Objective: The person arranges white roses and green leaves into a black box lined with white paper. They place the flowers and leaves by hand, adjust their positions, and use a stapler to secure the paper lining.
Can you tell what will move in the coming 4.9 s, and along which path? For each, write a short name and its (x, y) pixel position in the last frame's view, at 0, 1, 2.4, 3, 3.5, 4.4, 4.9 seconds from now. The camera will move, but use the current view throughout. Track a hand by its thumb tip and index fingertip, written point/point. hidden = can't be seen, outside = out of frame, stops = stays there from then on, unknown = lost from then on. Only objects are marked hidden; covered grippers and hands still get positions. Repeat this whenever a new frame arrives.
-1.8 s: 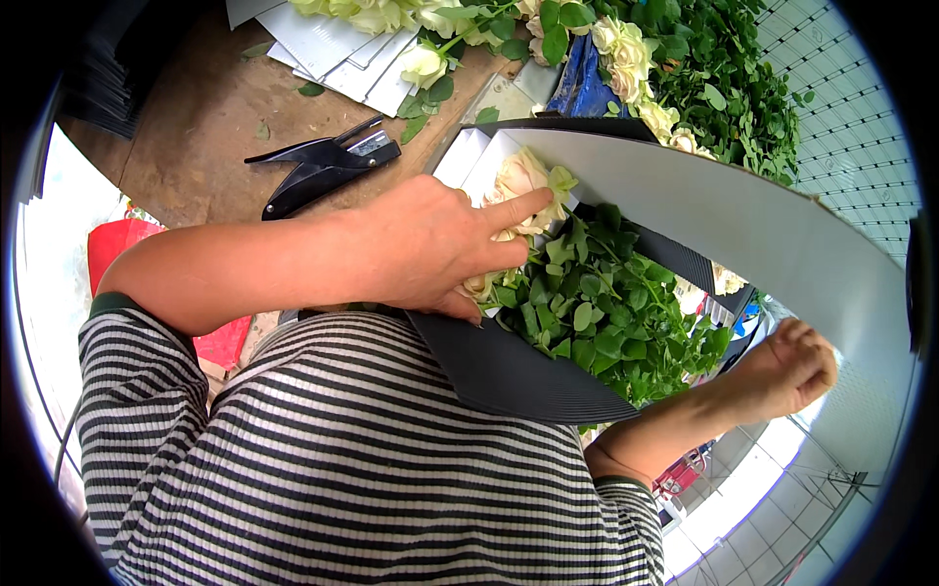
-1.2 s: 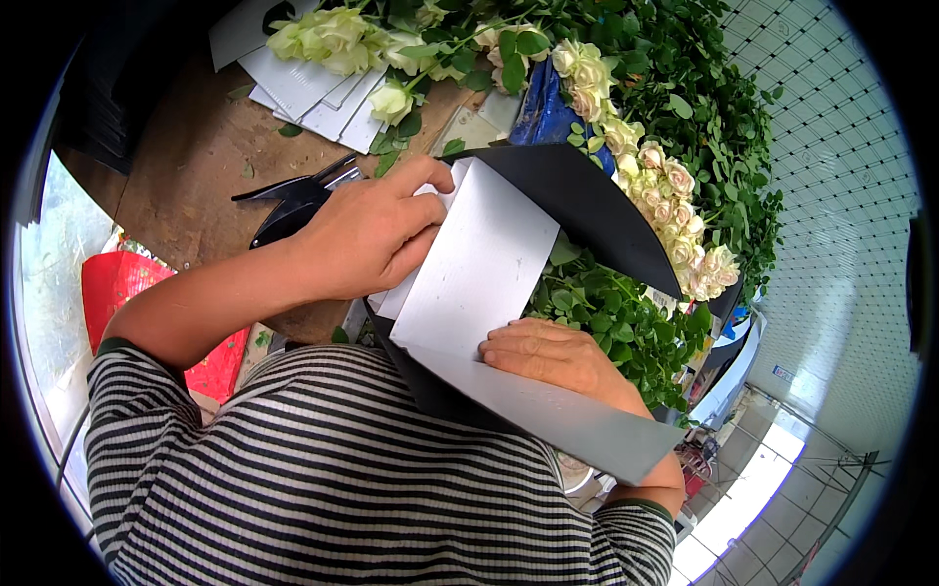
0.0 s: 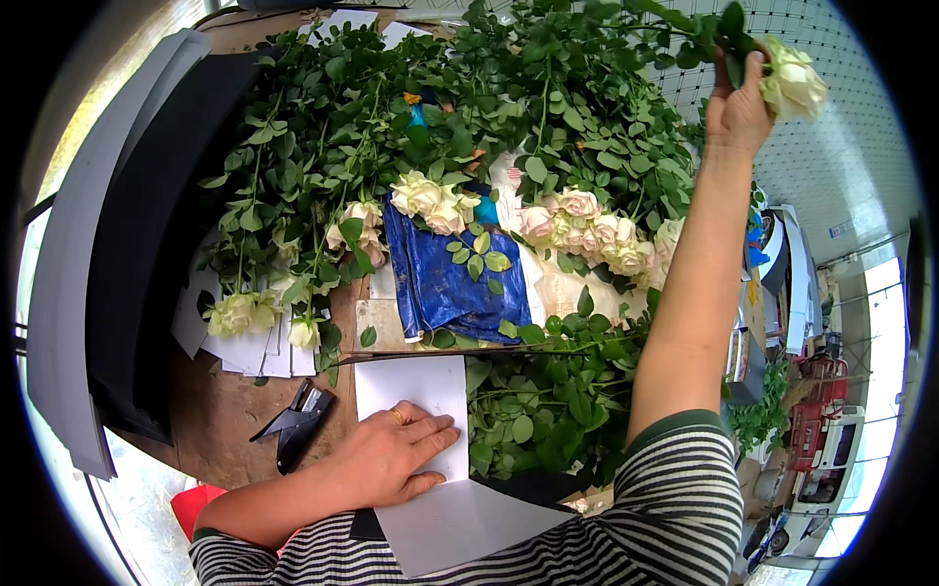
folded white paper strip: (418, 432) (434, 456) (421, 432) (422, 427) (420, 429) (421, 436) (427, 429)
white rose: (789, 81) (829, 488) (423, 486) (424, 480) (427, 482) (423, 486) (429, 479)
blush white rose: hidden hidden (515, 200) (749, 95) hidden hidden hidden
white rose: hidden hidden hidden (494, 280) (494, 280) (494, 280) (838, 146)
left hand: (436, 479)/(453, 432) (437, 437)/(453, 391) (406, 498)/(419, 469) (408, 490)/(414, 464) (405, 489)/(411, 469) (406, 495)/(410, 477) (410, 491)/(414, 470)
right hand: (754, 54)/(754, 44) (785, 424)/(783, 376) (525, 203)/(510, 178) (717, 92)/(718, 72) unknown

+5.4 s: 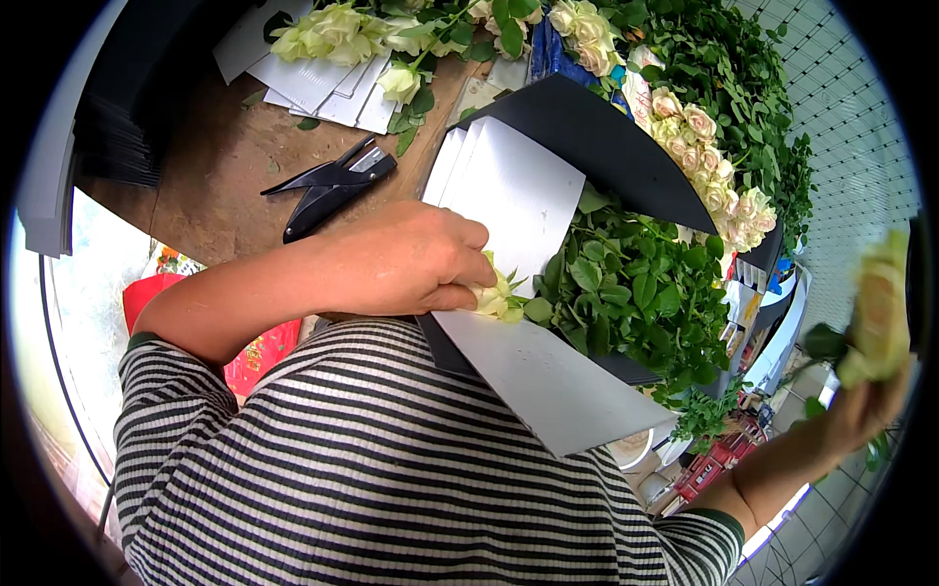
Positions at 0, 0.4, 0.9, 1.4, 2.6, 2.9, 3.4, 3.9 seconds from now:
folded white paper strip: (511, 234) (506, 194) (524, 201) (512, 216) stops
white rose: (494, 297) (494, 305) (505, 307) (486, 316) (479, 306) stops
white rose: (703, 232) (508, 250) (509, 292) (465, 302) (458, 280) (454, 283) stops
blush white rose: hidden hidden hidden hidden hidden hidden (665, 122) (695, 96)
left hand: (460, 304)/(479, 278) (450, 308)/(485, 288) (479, 321)/(521, 254) (476, 325)/(498, 263) (467, 318)/(495, 253) (472, 315)/(494, 255) (468, 321)/(496, 255) (464, 323)/(494, 256)

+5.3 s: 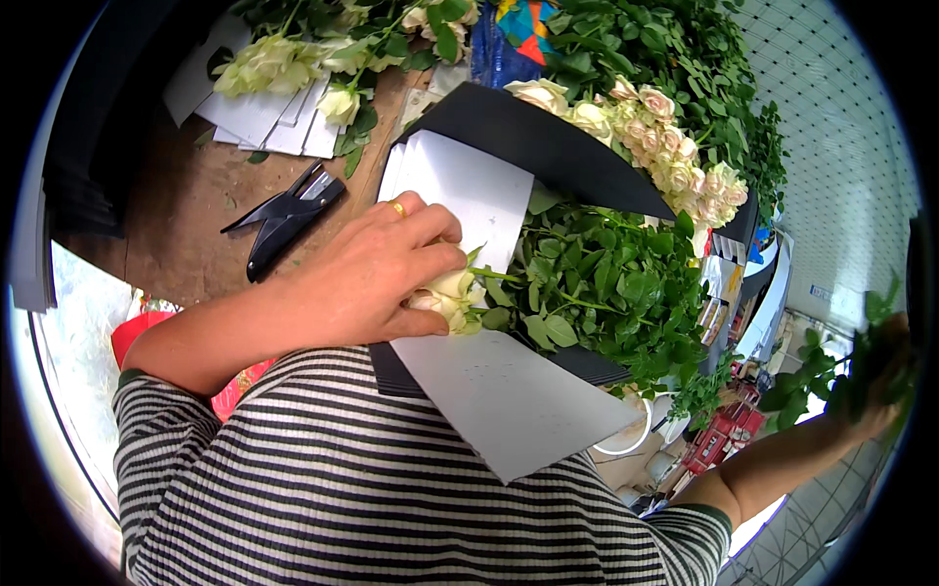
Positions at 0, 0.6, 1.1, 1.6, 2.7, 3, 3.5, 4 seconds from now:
folded white paper strip: (477, 212) (438, 181) (444, 180) (471, 204) (469, 197) (445, 181) (437, 171) (498, 183)
white rose: (449, 287) (460, 282) (456, 280) (456, 284) (459, 275) (461, 285) (481, 285) (454, 281)
blush white rose: (888, 366) (478, 212) (469, 231) (446, 237) (454, 228) (453, 222) (485, 254) (464, 236)
blush white rose: (537, 97) (537, 97) (537, 97) (537, 97) (883, 372) (549, 215) (482, 197) (469, 187)
left hand: (430, 327)/(458, 265) (434, 330)/(458, 273) (432, 338)/(462, 285) (429, 332)/(445, 275) (425, 330)/(457, 261) (423, 328)/(470, 254) (428, 325)/(456, 270) (418, 326)/(494, 222)
right hand: (843, 343)/(865, 306) (560, 263)/(549, 202) (497, 250)/(491, 221) (670, 88)/(649, 68) (901, 280)/(908, 278) (605, 233)/(595, 204) (518, 230)/(502, 208) (638, 67)/(631, 59)

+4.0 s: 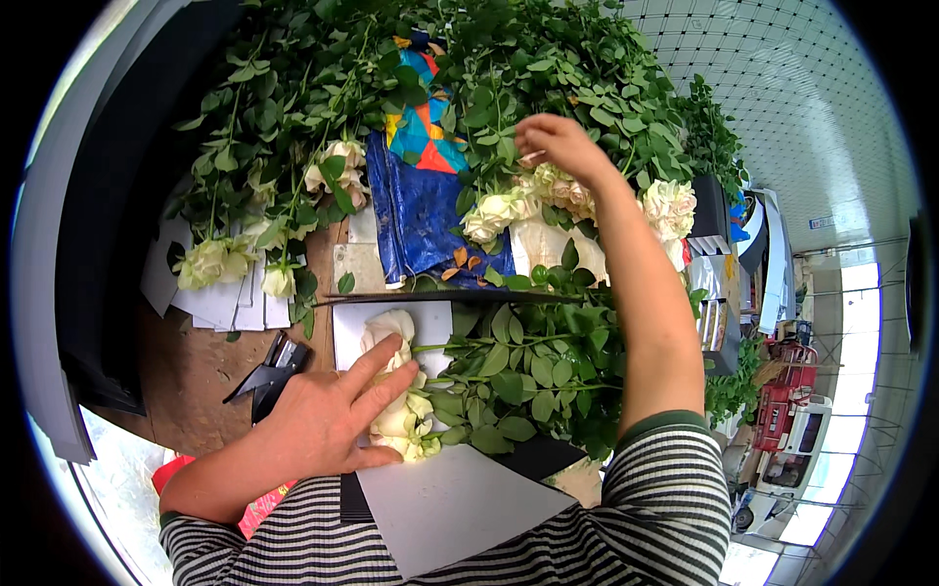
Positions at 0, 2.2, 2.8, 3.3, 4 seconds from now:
folded white paper strip: (411, 322) (351, 330) (346, 335) (461, 505) (396, 379)
white rose: (403, 447) (421, 438) (410, 441) (402, 443) hidden
white rose: (399, 418) (420, 407) (411, 411) (399, 412) hidden
blush white rose: (396, 378) (416, 373) (408, 375) (396, 379) hidden
blush white rose: (389, 334) (369, 352) (369, 349) (382, 351) hidden
white rose: (489, 217) (498, 287) (421, 291) (397, 294) hidden
left hand: (386, 456)/(411, 363) (391, 438)/(396, 362) (394, 445)/(396, 368) (388, 443)/(389, 365) (330, 404)/(349, 369)
right hand: (525, 128)/(519, 122) (627, 301)/(585, 269) (470, 321)/(446, 298) (437, 315)/(409, 296) (434, 345)/(427, 357)

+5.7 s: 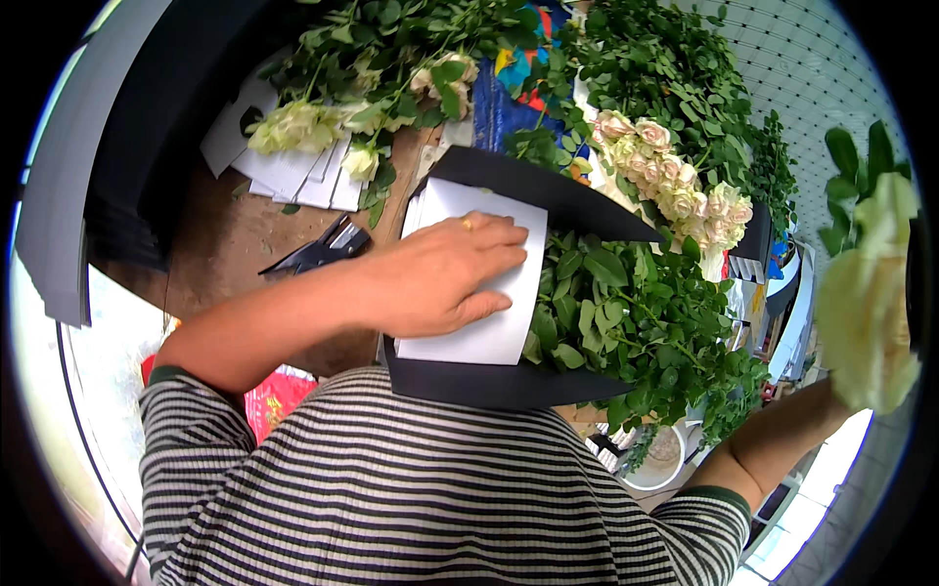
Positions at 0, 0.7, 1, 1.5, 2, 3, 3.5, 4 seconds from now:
folded white paper strip: (477, 271) (484, 254) (485, 265) (486, 253) (486, 245) (479, 215) (491, 197) (489, 237)
white rose: (871, 300) (471, 364) (462, 368) (455, 357) (476, 374) (474, 376) (463, 376) (474, 373)
white rose: hidden hidden (491, 187) (903, 279) (489, 302) (521, 291) (549, 290) (496, 316)
left hand: (504, 305)/(521, 253) (464, 379)/(470, 346) (458, 380)/(472, 350) (454, 380)/(468, 341) (444, 379)/(472, 347) (471, 370)/(520, 264) (462, 354)/(510, 258) (454, 380)/(498, 315)
right hand: (873, 302)/(898, 261) (581, 338)/(573, 310) (547, 142)/(524, 136) (895, 265)/(898, 222) (576, 334)/(539, 312) (526, 351)/(519, 310) (557, 319)/(552, 300) (517, 346)/(502, 322)

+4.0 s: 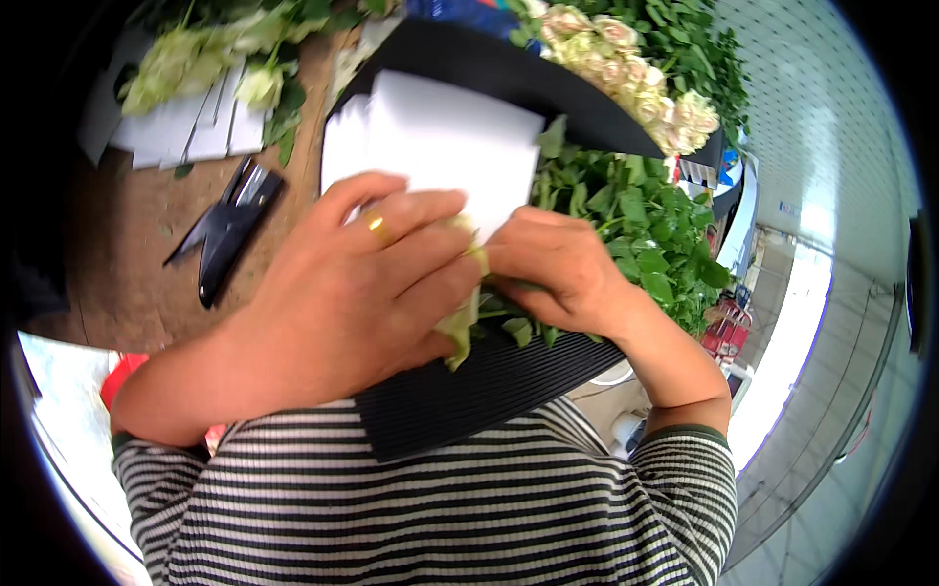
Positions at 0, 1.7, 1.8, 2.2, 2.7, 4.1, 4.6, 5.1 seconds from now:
folded white paper strip: (448, 154) (450, 163) (454, 167) (445, 139) (445, 131) (455, 152) (457, 149) (446, 162)
white rose: (456, 337) (436, 323) (438, 318) (452, 316) (450, 331) (437, 320) (439, 317) (448, 318)
white rose: (467, 256) (434, 262) (438, 260) (448, 260) hidden (430, 276) (432, 276) (443, 285)
blush white rose: hidden hidden hidden (467, 193) (462, 218) (441, 224) stops
left hand: (430, 346)/(477, 260) (418, 342)/(444, 265) (426, 339)/(450, 264) (416, 336)/(459, 267) (437, 350)/(492, 217) (414, 339)/(461, 227) (422, 334)/(470, 216) (428, 343)/(471, 216)

